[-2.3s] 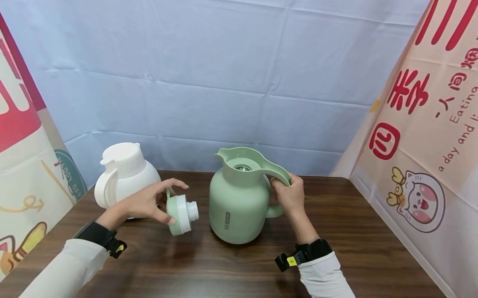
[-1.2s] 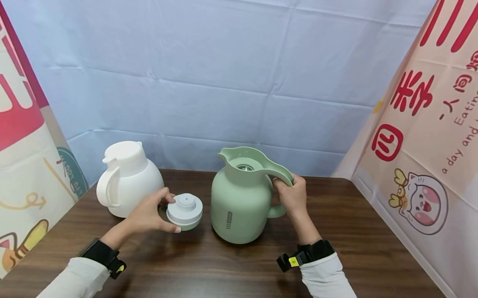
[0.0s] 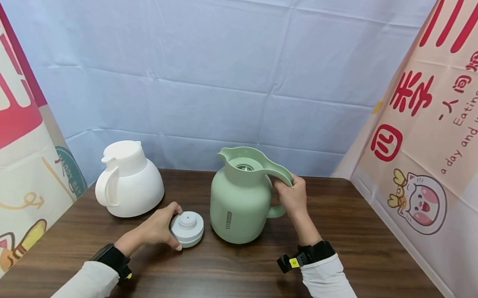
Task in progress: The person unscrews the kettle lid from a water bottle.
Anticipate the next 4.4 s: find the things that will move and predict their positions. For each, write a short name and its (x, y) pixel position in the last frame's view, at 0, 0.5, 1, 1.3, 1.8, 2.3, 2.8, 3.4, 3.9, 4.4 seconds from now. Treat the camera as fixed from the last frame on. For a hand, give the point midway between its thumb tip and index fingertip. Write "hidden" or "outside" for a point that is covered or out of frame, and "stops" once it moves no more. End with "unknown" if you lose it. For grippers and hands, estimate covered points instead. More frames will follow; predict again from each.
green thermos kettle: (241, 199) (241, 199) (242, 199) (242, 197) (240, 193) (240, 182) (242, 174) (244, 171) (245, 166) (246, 164)
green and white kettle lid: (187, 228) (187, 230) (187, 230) (187, 230) (193, 220) (198, 203) (204, 195) (208, 190) (211, 183) (212, 181)
left hand: (188, 231) (189, 231) (188, 231) (188, 230) (194, 221) (200, 205) (205, 197) (209, 191) (213, 184) (214, 181)
right hand: (286, 186) (286, 187) (287, 190) (286, 190) (285, 184) (280, 175) (280, 168) (280, 164) (279, 159) (278, 155)

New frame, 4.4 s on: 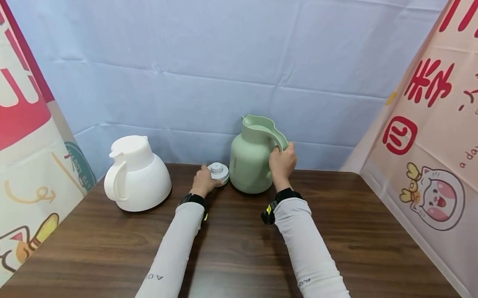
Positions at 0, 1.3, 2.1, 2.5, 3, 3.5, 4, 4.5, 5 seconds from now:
left hand: (220, 174) (217, 180) (215, 189) (208, 184) (191, 183) (169, 177) (143, 166) (123, 172) (125, 179)
right hand: (285, 148) (283, 161) (282, 183) (272, 193) (254, 199) (240, 198) (227, 201) (215, 204) (203, 207)

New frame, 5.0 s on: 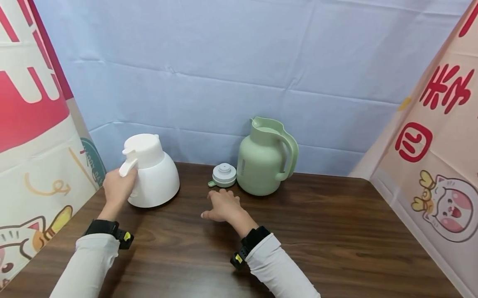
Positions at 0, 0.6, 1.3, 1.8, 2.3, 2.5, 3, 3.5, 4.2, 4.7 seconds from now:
white thermos kettle: (152, 175) (152, 175) (159, 180) (172, 186) (189, 192) (196, 194) (216, 200) (229, 206) (245, 214) (255, 219)
left hand: (136, 176) (136, 176) (140, 179) (151, 184) (169, 187) (177, 188) (195, 192) (210, 197) (226, 203) (233, 206)
right hand: (211, 206) (209, 208) (218, 207) (232, 206) (239, 212) (242, 214) (252, 221) (264, 225) (280, 230) (296, 232)

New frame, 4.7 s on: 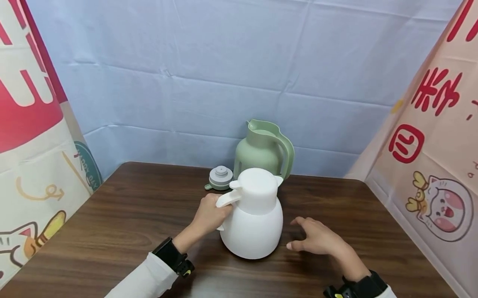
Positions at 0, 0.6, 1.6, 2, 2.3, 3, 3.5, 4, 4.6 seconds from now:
right hand: (294, 234) (298, 240) (299, 212) (293, 198) (282, 193) (254, 183) stops

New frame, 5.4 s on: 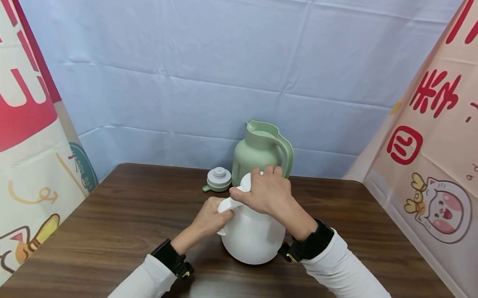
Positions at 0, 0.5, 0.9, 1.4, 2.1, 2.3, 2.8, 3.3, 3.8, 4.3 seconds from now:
right hand: (251, 185) (250, 185) (250, 187) (255, 192) (271, 204) (274, 205) (283, 204) (292, 195) (287, 178) (272, 170)

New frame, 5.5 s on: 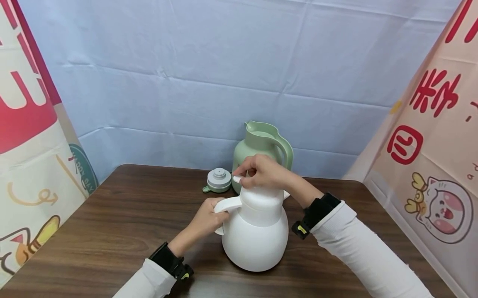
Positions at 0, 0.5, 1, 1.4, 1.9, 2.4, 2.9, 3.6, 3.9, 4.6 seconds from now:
right hand: (243, 179) (243, 192) (250, 208) (273, 214) (293, 204) (295, 196) (297, 193) (288, 185) (278, 187) (253, 197)

